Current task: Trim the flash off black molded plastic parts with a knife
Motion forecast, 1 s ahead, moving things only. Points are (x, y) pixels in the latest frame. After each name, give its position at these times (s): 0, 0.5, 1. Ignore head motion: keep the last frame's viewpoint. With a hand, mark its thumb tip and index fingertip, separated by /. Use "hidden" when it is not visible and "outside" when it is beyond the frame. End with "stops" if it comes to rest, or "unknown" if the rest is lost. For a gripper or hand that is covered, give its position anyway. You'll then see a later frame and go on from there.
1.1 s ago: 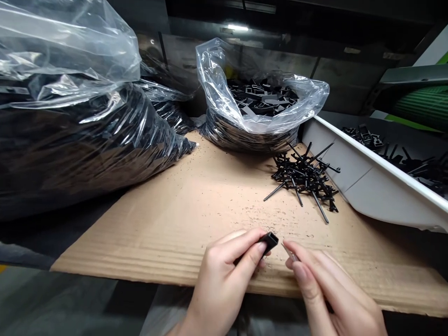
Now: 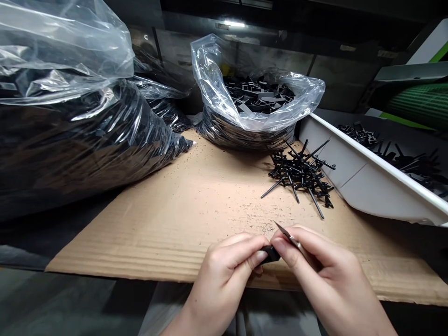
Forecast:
small black plastic part: (268, 254) (261, 242) (262, 243)
metal trimming knife: (298, 245) (291, 252) (285, 258)
left hand: (266, 251)/(277, 267) (260, 242)/(276, 234) (257, 249)/(275, 239)

